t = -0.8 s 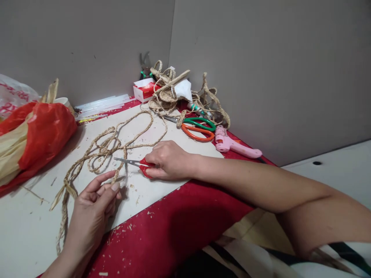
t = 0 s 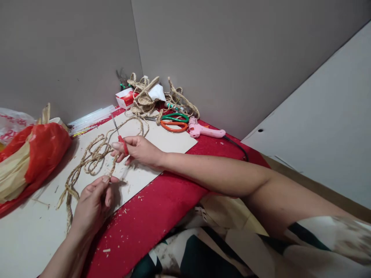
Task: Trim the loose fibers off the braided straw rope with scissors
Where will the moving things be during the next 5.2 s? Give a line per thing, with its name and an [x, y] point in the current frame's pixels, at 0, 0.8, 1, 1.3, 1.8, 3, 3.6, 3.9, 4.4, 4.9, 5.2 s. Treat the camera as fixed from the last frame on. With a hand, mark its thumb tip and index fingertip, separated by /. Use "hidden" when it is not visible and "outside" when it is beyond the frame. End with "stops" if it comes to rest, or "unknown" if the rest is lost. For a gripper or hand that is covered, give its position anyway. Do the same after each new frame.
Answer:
long braided straw rope: [101, 157] [104, 154] [103, 154] [100, 153] [100, 156] [99, 155] [103, 153] [106, 151] [106, 153] [102, 155] [102, 154]
small red-handled scissors: [120, 138] [121, 135] [120, 141] [121, 134] [119, 170] [118, 165] [122, 136] [128, 129] [130, 118] stops
left hand: [110, 178]/[117, 181] [118, 181]/[125, 174] [119, 184]/[123, 180] [111, 183]/[112, 180] [101, 178]/[101, 174] [106, 178]/[107, 172] [118, 182]/[122, 179] [119, 183]/[122, 178] [112, 181]/[116, 177] [100, 177]/[103, 168] [111, 176]/[117, 172]
right hand: [109, 147]/[115, 156] [116, 143]/[114, 156] [115, 150]/[112, 164] [113, 144]/[118, 155] [124, 176]/[130, 168] [121, 173]/[126, 172] [115, 146]/[120, 156] [117, 132]/[125, 145] [120, 118]/[124, 133] [128, 113]/[118, 130] [127, 116]/[121, 129]

